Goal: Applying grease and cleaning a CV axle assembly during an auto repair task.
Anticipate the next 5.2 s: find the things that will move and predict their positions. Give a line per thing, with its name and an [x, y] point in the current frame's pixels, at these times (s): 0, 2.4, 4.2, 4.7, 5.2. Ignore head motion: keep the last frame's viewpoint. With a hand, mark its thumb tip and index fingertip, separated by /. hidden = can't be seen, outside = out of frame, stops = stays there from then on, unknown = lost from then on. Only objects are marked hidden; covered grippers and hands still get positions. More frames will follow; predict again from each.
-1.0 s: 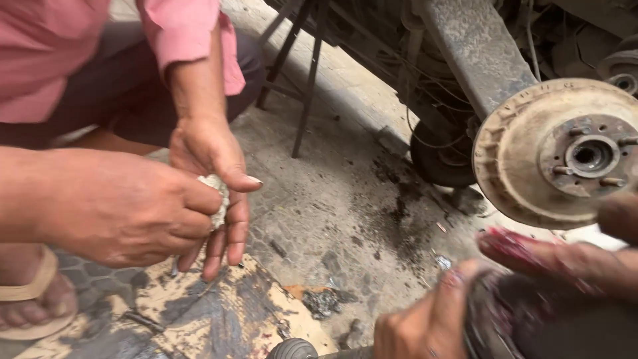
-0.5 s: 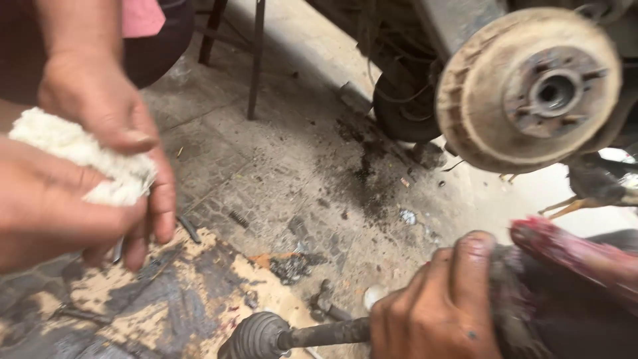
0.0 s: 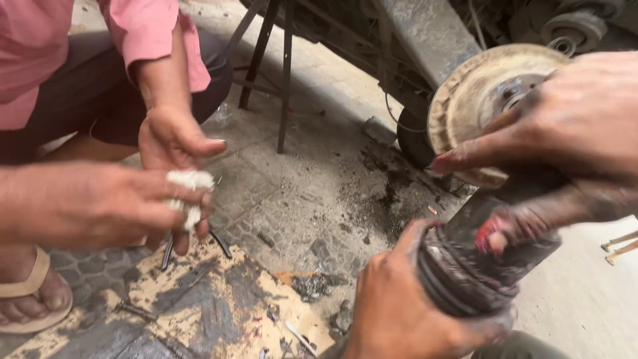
CV axle with black rubber boots: [344, 347] hidden [341, 313] outside [203, 350]
left hand: [502, 313]/[438, 221] [278, 318]/[296, 258] outside/[265, 310] outside outside

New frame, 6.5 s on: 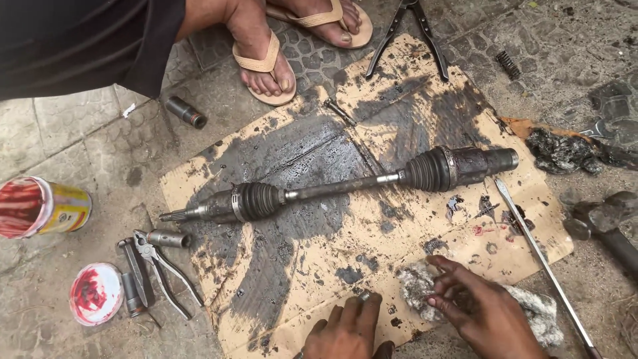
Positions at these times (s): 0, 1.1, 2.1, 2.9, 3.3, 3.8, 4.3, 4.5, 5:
greasy wad of cotton waste: [423, 288] [321, 293] [349, 299] [350, 309] [349, 307] [289, 281] [477, 326] [461, 352] [443, 353]
stringy grey-white cotton waste: [533, 314] [533, 314] [521, 298] [474, 258] [470, 268] [453, 257] stops
left hand: [392, 349]/[371, 293] [310, 292]/[299, 277] [327, 303]/[333, 273] [333, 308]/[327, 279] [332, 334]/[345, 257] [293, 302]/[279, 247] [455, 346]/[469, 300] [465, 357]/[453, 319] outside/[439, 351]
right hand: [432, 307]/[431, 260] [591, 267]/[542, 238] outside [517, 329]/[528, 221] [520, 338]/[520, 220] [542, 279]/[578, 189] [499, 303]/[508, 205] [481, 324]/[508, 219] outside/[524, 224]

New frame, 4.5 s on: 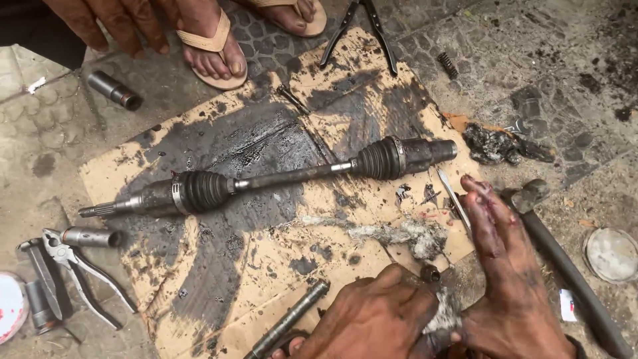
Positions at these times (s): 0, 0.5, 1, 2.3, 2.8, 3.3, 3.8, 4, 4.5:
greasy wad of cotton waste: [441, 313] [420, 315] [441, 236] [360, 221] [351, 239] [355, 244] [336, 227] [398, 258] [367, 246]
left hand: [436, 325]/[422, 292] [430, 335]/[410, 323] [437, 287]/[423, 241] [369, 260]/[357, 222] [361, 262]/[354, 239] [367, 261]/[357, 243] [351, 234]/[341, 224] [393, 273]/[382, 252] [365, 256]/[360, 232]
right hand: [446, 293]/[473, 190] [422, 341]/[491, 190] [439, 252]/[400, 244] [477, 245]/[375, 260] [388, 318]/[376, 253] [434, 307]/[407, 233] [424, 341]/[386, 256] [404, 344]/[380, 311] [402, 335]/[384, 297]

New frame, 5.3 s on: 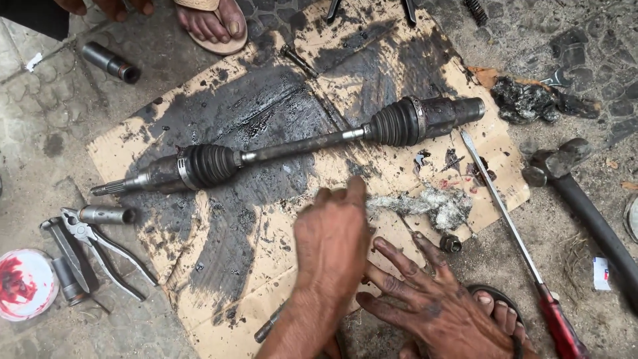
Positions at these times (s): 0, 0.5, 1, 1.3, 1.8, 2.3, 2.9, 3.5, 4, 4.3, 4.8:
greasy wad of cotton waste: [360, 221] [351, 217] [388, 253] [370, 233] [500, 183] [434, 120] [521, 128] stops
stringy grey-white cotton waste: [437, 206] [437, 206] [437, 206] [437, 206] [437, 206] [437, 206] [437, 206] [387, 238] [418, 249] [403, 217] [402, 223]
left hand: [339, 221]/[350, 203] [366, 236]/[359, 219] [405, 264]/[397, 243] [385, 249]/[377, 232] [367, 233]/[349, 196] [371, 160]/[387, 115] [389, 244]/[397, 190] [400, 298]/[400, 277] [386, 267]/[385, 246] [396, 286]/[420, 260] [388, 279]/[386, 253]
right hand: [396, 348]/[364, 306] [387, 350]/[363, 325] [392, 338]/[373, 320] [400, 327]/[388, 298] [483, 186]/[482, 173] [442, 150]/[428, 128] [519, 179]/[525, 168] [390, 240]/[394, 234] [424, 228]/[420, 214] [425, 204]/[430, 192] [407, 217]/[406, 204]

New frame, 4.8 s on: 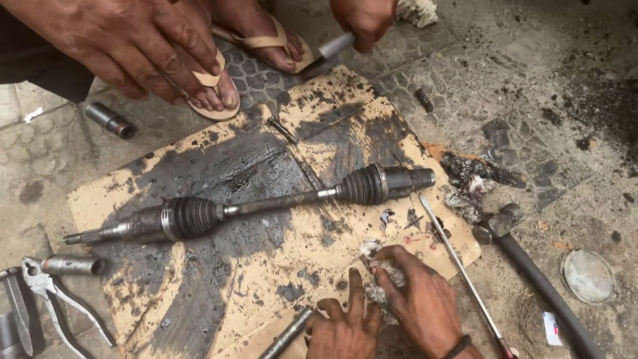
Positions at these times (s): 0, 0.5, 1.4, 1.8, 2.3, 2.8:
stringy grey-white cotton waste: [380, 274] [354, 260] [376, 257] [383, 261] [392, 278] [371, 283]
left hand: [368, 332]/[365, 306] [339, 281]/[332, 252] [357, 269]/[363, 238] [361, 283]/[362, 241] [360, 278]/[365, 246] [362, 310]/[363, 280]
right hand: [384, 269]/[383, 257] [453, 229]/[394, 252] [482, 256]/[379, 255] [484, 268]/[386, 265] [489, 284]/[411, 239] [499, 285]/[409, 242]

